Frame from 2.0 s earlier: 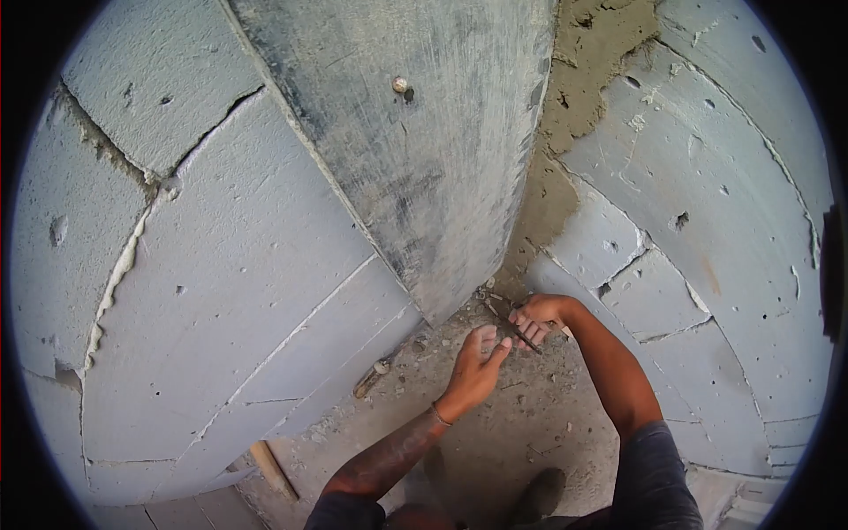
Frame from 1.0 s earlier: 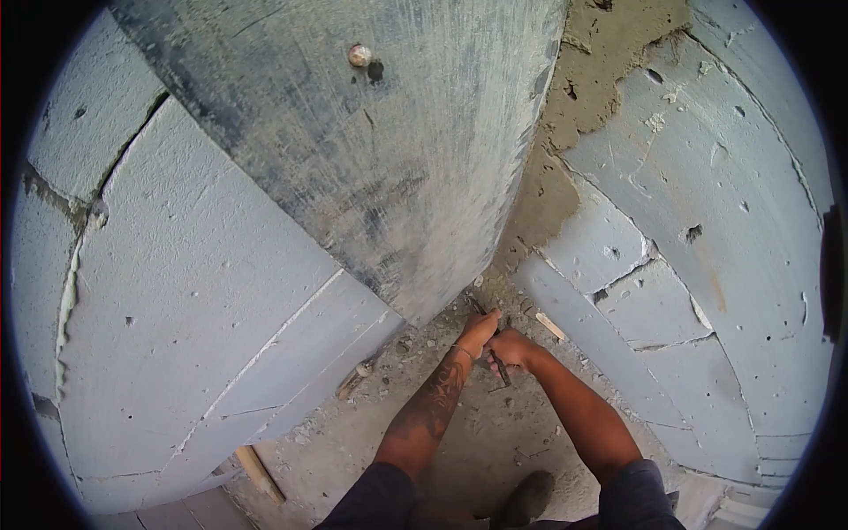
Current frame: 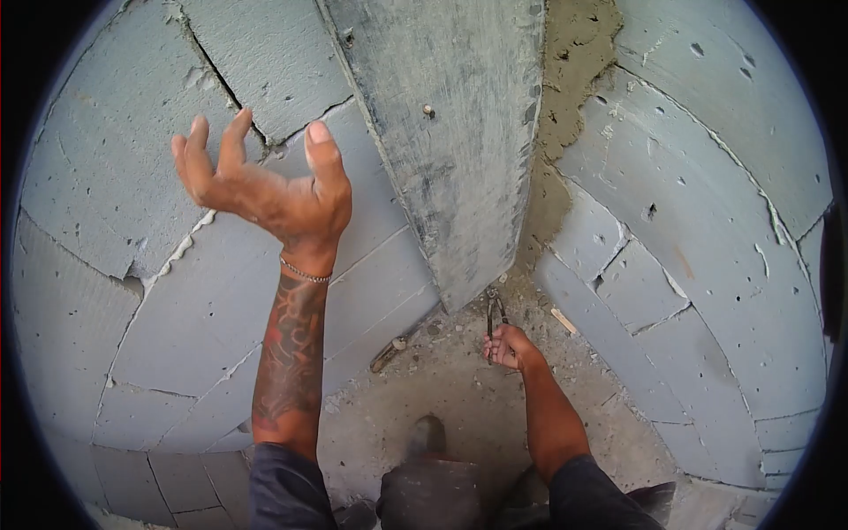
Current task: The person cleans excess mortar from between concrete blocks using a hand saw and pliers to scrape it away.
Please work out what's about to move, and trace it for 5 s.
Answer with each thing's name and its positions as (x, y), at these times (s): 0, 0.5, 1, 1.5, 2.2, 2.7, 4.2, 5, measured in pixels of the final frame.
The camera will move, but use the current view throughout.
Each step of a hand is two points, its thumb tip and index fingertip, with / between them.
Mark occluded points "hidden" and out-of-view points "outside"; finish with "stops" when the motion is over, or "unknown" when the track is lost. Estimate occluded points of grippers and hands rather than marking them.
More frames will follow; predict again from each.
dark metal pliers: (496, 318) (493, 319) (497, 321) (517, 345) (499, 309) (498, 310) (498, 330) (498, 330)
left hand: (330, 138)/(267, 120) (347, 107)/(289, 77) (349, 113)/(304, 84) (425, 226)/(380, 186) (433, 256)/(425, 255) (434, 258)/(424, 259) (434, 259)/(422, 266) (431, 257)/(425, 259)
right hand: (493, 332)/(485, 335) (493, 337)/(484, 336) (504, 337)/(499, 337) (515, 365)/(513, 360) (508, 328)/(511, 330) (498, 343)/(502, 342) (511, 326)/(522, 318) (497, 297)/(503, 296)

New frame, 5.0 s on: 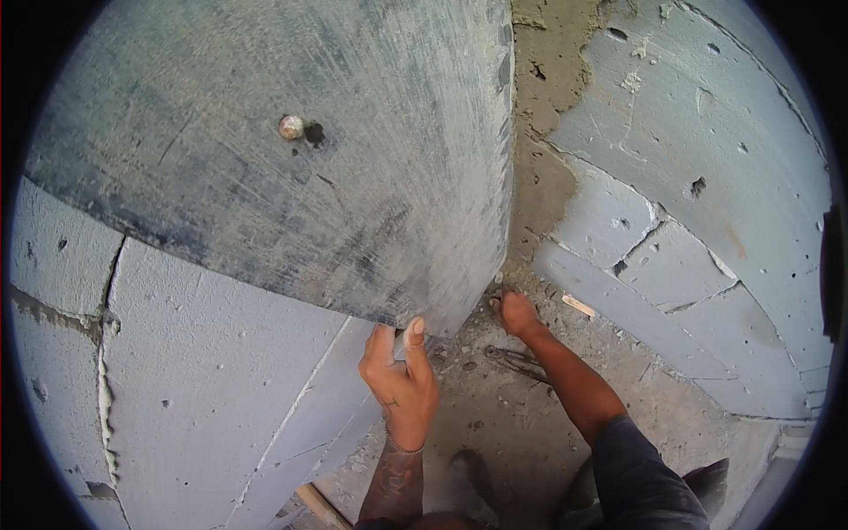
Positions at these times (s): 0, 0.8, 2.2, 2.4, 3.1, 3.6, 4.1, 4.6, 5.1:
dark metal pliers: (517, 363) (540, 306) (540, 291) (507, 367) (541, 316) (537, 312) (511, 369) (542, 301) (511, 362)
right hand: (499, 305)/(504, 300) (535, 332)/(539, 324) (554, 316)/(553, 310) (545, 348)/(542, 342) (561, 332)/(555, 320) (547, 343)/(545, 326) (541, 356)/(535, 348) (563, 335)/(562, 324) (529, 369)/(528, 354)

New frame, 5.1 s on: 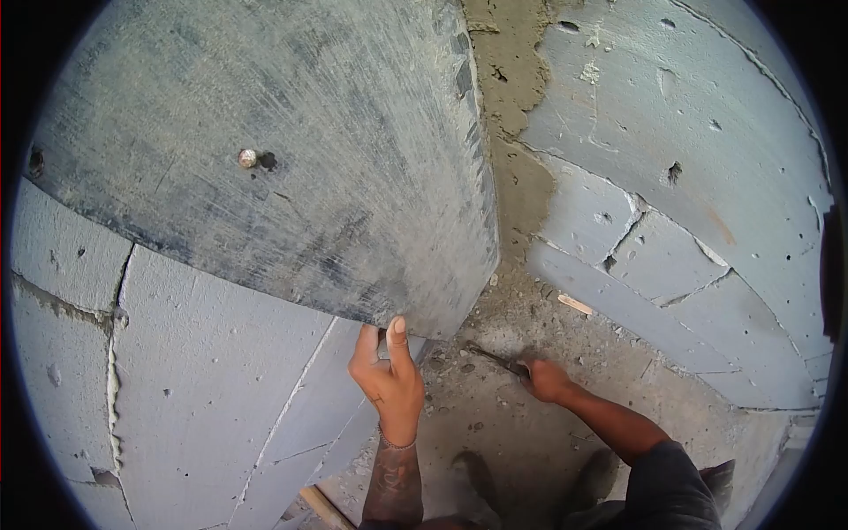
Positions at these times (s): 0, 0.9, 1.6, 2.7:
dark metal pliers: (502, 362) (528, 301) (523, 298) (507, 303)
right hand: (525, 369)/(524, 354) (553, 317)/(544, 296) (552, 313)/(540, 292) (530, 322)/(539, 323)

